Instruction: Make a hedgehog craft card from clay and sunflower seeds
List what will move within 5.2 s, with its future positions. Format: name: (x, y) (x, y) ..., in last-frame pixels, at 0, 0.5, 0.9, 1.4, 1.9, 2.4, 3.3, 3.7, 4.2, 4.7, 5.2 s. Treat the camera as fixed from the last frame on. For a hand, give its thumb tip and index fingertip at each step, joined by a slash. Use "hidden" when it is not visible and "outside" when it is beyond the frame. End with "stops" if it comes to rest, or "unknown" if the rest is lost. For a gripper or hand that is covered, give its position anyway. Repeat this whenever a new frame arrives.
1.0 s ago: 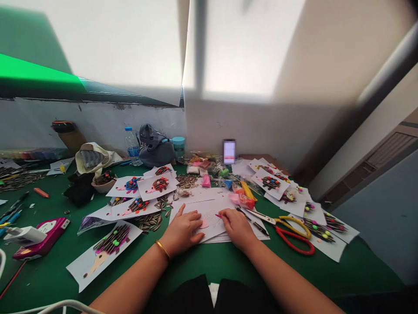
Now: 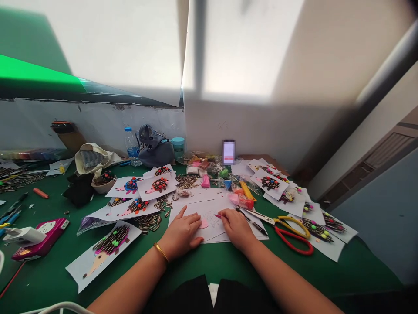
left hand: (201, 239)/(205, 226) (198, 240)/(205, 229) (197, 238)/(204, 229) (196, 233)/(202, 229) (198, 235)/(203, 230) (201, 238)/(206, 229) (207, 243)/(210, 224) (204, 240)/(207, 227) (205, 240)/(207, 224) (206, 241)/(207, 220) (200, 234)/(200, 227)

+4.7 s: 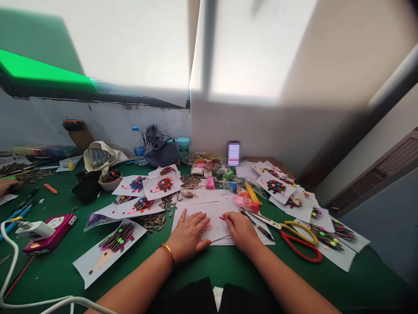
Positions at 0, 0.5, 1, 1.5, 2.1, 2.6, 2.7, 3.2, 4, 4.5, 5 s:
thin pink clay sculpting tool: (223, 218) (223, 218) (223, 218) (223, 219) (212, 219) (212, 220) (213, 218) (213, 221) (214, 225) (214, 225) (219, 215)
left hand: (211, 243)/(212, 221) (205, 236)/(205, 228) (206, 241)/(210, 226) (206, 242)/(211, 226) (209, 245)/(211, 225) (209, 245)/(212, 224) (209, 245)/(211, 225) (212, 247)/(211, 222) (213, 246)/(212, 222) (212, 246)/(211, 221) (204, 239)/(205, 217)
right hand: (228, 219)/(224, 221) (228, 219)/(225, 221) (228, 219)/(224, 221) (228, 219)/(224, 220) (216, 217)/(212, 218) (216, 217)/(213, 219) (217, 217)/(214, 218) (217, 222)/(215, 225) (218, 227)/(215, 229) (219, 228)/(215, 227) (221, 214)/(219, 216)

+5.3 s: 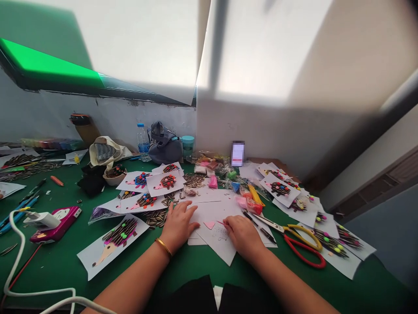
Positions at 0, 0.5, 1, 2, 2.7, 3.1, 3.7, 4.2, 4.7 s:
thin pink clay sculpting tool: (221, 222) (214, 221) (213, 220) (211, 221) stops
left hand: (196, 222)/(198, 208) (207, 236)/(208, 219) stops
right hand: (227, 225)/(226, 227) (218, 217)/(217, 221) (217, 218)/(216, 221) (215, 219)/(214, 223) (218, 221)/(217, 224) (217, 220)/(216, 223) (218, 225)/(212, 224) stops

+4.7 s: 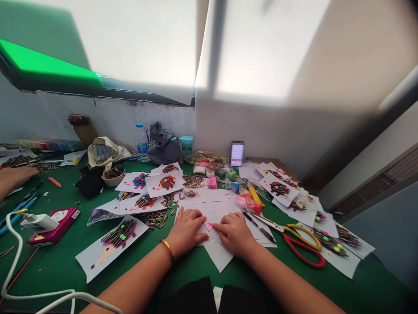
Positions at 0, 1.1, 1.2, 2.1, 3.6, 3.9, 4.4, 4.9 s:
thin pink clay sculpting tool: (211, 224) (229, 211) (229, 211) (225, 209) (212, 222) (217, 219) (230, 212) (239, 218)
white card with hedgehog sketch and pink clay face: (217, 236) (214, 231) (214, 231) stops
left hand: (207, 237)/(208, 220) (211, 239)/(209, 226) (211, 239)/(211, 225) (209, 239)/(211, 227) (209, 239)/(210, 228) (212, 241)/(212, 223) (213, 242)/(213, 223) (203, 236)/(207, 215)
right hand: (218, 228)/(211, 226) (219, 231)/(214, 225) (220, 230)/(215, 225) (226, 211)/(226, 212) (217, 224)/(216, 226) (222, 221)/(219, 222) (236, 219)/(227, 209) (212, 230)/(208, 224)

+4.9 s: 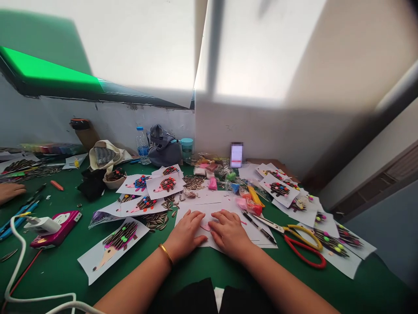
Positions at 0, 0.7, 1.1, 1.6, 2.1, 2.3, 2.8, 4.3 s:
small plastic bag of light pink clay: (241, 203) (241, 203) (241, 203) (241, 203) (240, 201) (239, 199) (220, 213) (237, 206)
left hand: (203, 237)/(207, 216) (202, 236)/(205, 224) (203, 237)/(204, 227) (202, 234)/(205, 219) (207, 229)/(207, 213) (206, 225)/(206, 213) (212, 217)/(214, 208) (201, 208)/(200, 214)
right hand: (213, 231)/(208, 225) (212, 234)/(207, 228) (207, 236)/(204, 228) (217, 231)/(213, 218) (242, 204)/(240, 197) (239, 202)/(237, 199) (220, 218)/(216, 206) (237, 207)/(235, 202)

